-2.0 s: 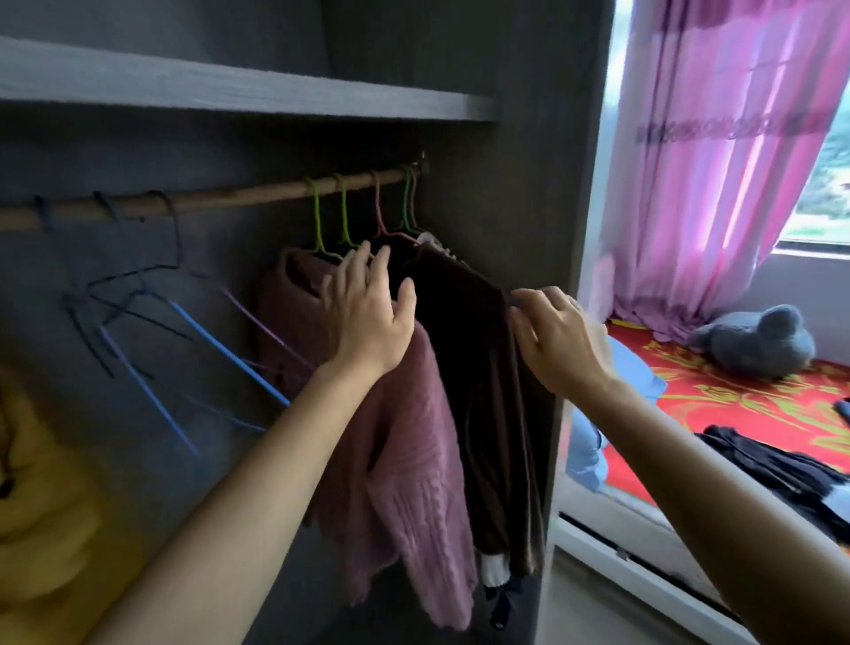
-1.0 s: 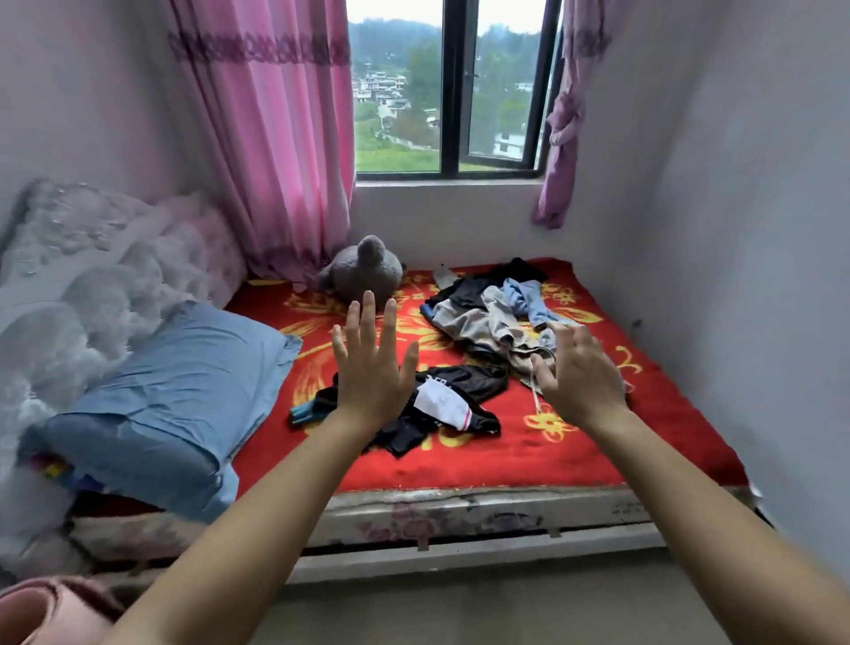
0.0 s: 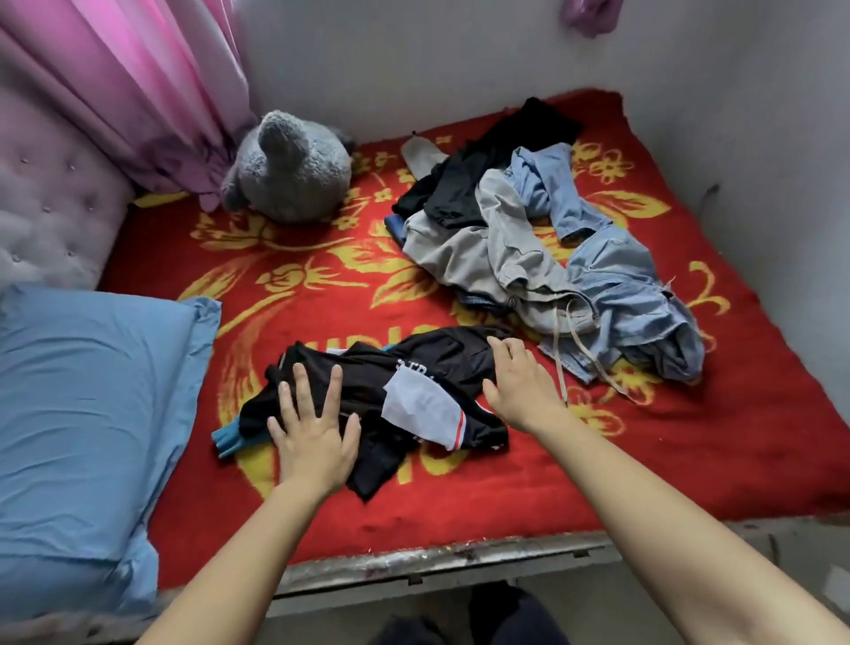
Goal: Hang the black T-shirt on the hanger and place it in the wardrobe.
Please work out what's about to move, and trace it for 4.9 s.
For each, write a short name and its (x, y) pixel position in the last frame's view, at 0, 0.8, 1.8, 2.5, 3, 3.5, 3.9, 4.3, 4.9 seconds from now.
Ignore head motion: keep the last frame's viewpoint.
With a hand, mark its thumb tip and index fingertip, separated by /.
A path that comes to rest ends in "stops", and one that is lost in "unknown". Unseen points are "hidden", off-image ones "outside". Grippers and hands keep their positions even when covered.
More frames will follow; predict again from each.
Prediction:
black number 23 T-shirt with white sleeves: (385, 406) (373, 399) (364, 422) (240, 549) outside outside hidden hidden hidden
left hand: (355, 416)/(330, 366) (377, 478)/(367, 441) (353, 433)/(333, 435) outside unknown
right hand: (485, 379)/(494, 336) (448, 443)/(469, 418) (471, 429)/(465, 414) (322, 531)/(338, 512) unknown

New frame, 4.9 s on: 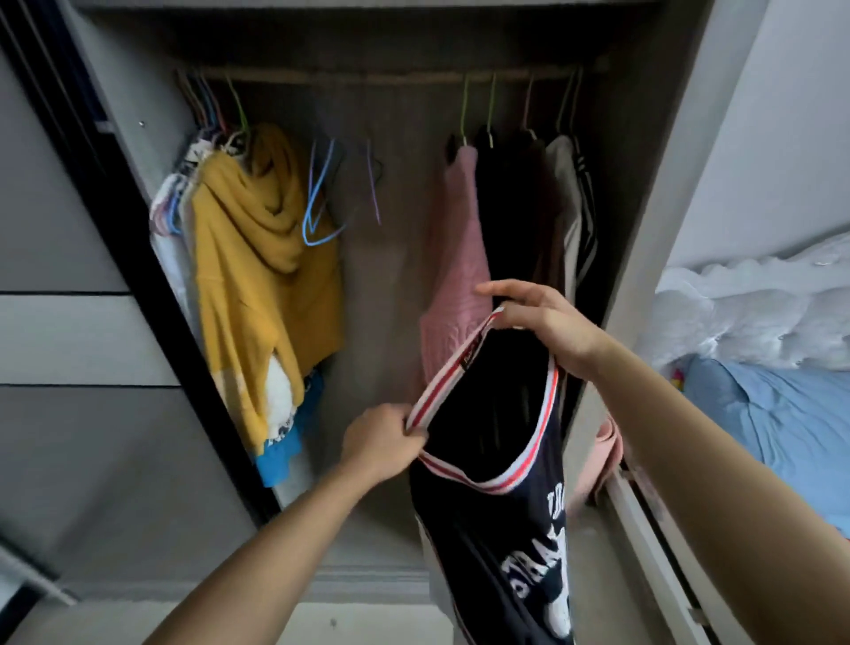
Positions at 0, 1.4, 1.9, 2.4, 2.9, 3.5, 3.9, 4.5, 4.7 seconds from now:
black number 23 T-shirt with white sleeves: (498, 492) (264, 317) (247, 355) (286, 409) (363, 444) (349, 436) (348, 388) (335, 403) (326, 402)
blue wire hanger: (323, 199) (336, 158) (349, 287) (411, 398) (443, 424) (431, 383) (428, 362) (414, 332) (407, 311)
left hand: (424, 430)/(417, 433) (252, 226)/(255, 227) (270, 264)/(273, 271) (328, 313)/(337, 315) (387, 338)/(392, 342) (399, 286)/(405, 289) (388, 275)/(398, 291) (359, 225)/(344, 262) (334, 215)/(335, 258)
right hand: (494, 325)/(472, 297) (332, 168)/(334, 169) (341, 263)/(350, 283) (407, 356)/(413, 384) (435, 379)/(438, 409) (421, 354)/(428, 386) (421, 306)/(414, 341) (386, 434)/(374, 405) (368, 444)/(378, 446)

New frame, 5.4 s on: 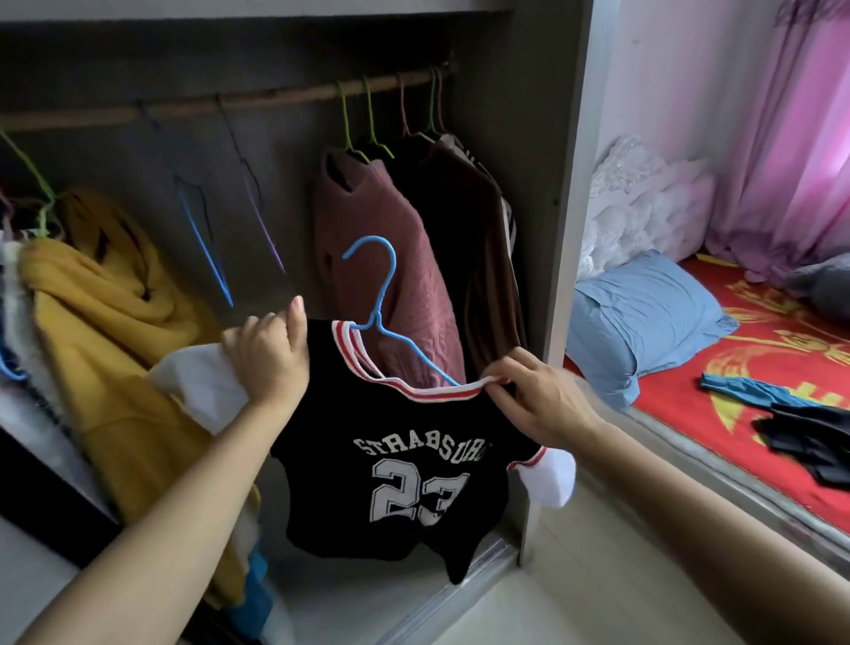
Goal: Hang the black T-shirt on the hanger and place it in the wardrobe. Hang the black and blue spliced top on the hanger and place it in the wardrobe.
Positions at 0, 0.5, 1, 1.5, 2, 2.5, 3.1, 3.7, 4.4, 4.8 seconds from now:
black number 23 T-shirt with white sleeves: (392, 459) (402, 463) (409, 448) (452, 424) (441, 403) (360, 300) (318, 281) (324, 327) (506, 403) hidden
blue wire hanger: (381, 332) (396, 329) (444, 304) (417, 269) (408, 206) (329, 132) (285, 156) (273, 158) hidden hidden
left hand: (288, 301)/(284, 335) (303, 297)/(302, 337) (290, 298)/(286, 336) (367, 312)/(371, 317) (360, 251)/(361, 254) (255, 155)/(237, 115) (215, 159)/(183, 99) (328, 215)/(317, 187) outside outside
right hand: (488, 383)/(485, 373) (466, 342)/(464, 336) (475, 313)/(471, 317) (454, 267)/(453, 265) (468, 210)/(478, 214) (380, 152)/(370, 130) (304, 192)/(299, 169) (442, 253)/(440, 251) outside outside

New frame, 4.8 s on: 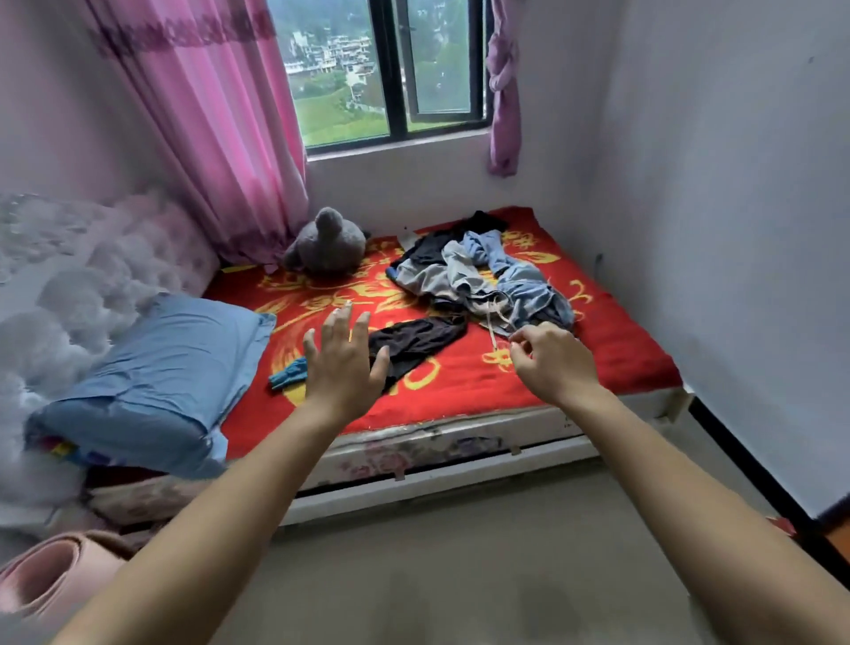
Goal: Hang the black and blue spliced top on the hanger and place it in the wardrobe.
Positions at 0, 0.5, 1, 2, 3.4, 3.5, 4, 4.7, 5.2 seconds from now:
black and blue spliced top: (396, 346) (396, 346) (396, 346) (384, 364) (393, 343) (394, 352) (387, 356) (381, 360) (360, 313)
left hand: (384, 348)/(364, 316) (420, 286)/(410, 265) (423, 296)/(415, 280) (385, 381)/(382, 378) (405, 339)/(398, 328) (397, 364)/(394, 353) (358, 334)/(355, 332) (389, 379)/(387, 378) (325, 291)/(325, 289)
right hand: (514, 342)/(513, 342) (495, 280)/(498, 282) (490, 276)/(487, 281) (446, 348)/(442, 334) (436, 308)/(431, 298) (455, 349)/(444, 351) (443, 349)/(437, 348) (435, 345)/(438, 348) (378, 244)/(370, 241)

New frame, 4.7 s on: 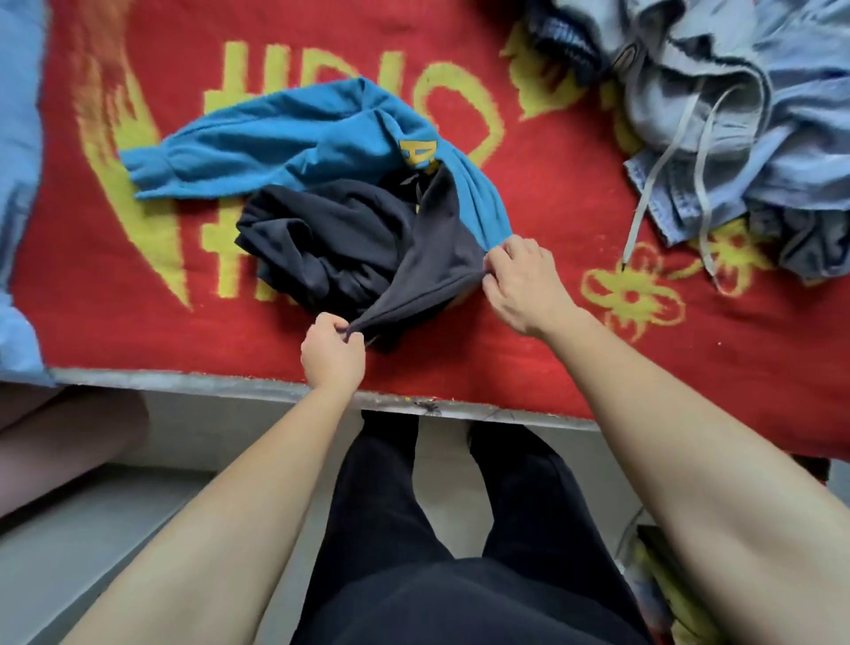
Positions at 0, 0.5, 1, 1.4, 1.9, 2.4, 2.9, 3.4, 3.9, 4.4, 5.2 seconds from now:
black and blue spliced top: (352, 213) (96, 601) hidden hidden hidden hidden hidden outside outside outside hidden
left hand: (354, 334)/(349, 328) outside unknown

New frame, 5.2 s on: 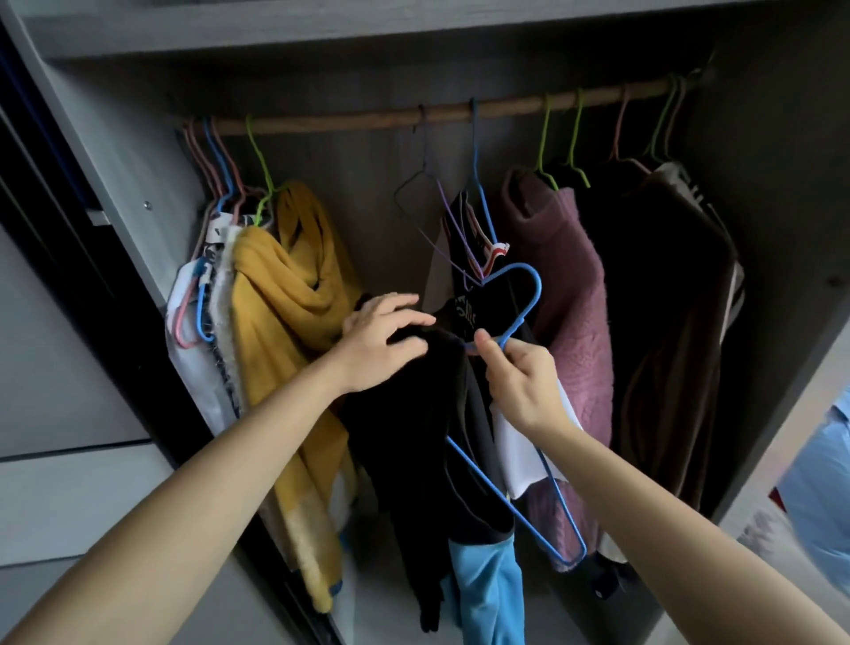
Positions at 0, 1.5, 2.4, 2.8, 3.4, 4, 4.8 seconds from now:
black and blue spliced top: (432, 459) (433, 467) (477, 470) (470, 454) (452, 449) (401, 347) (392, 310)
blue wire hanger: (502, 399) (437, 310) (516, 298) (464, 269) (448, 258) (368, 144) (375, 181)
left hand: (424, 338)/(439, 326) (360, 282)/(342, 324) (373, 279)/(351, 326) (348, 276)/(327, 323) (397, 278)/(401, 277) (326, 176)/(321, 134) (326, 165)/(321, 111)
right hand: (481, 328)/(486, 365) (551, 359)/(586, 389) (556, 334)/(565, 350) (518, 281)/(515, 286) (503, 310)/(487, 307) (394, 170)/(388, 176) (383, 209)/(388, 208)

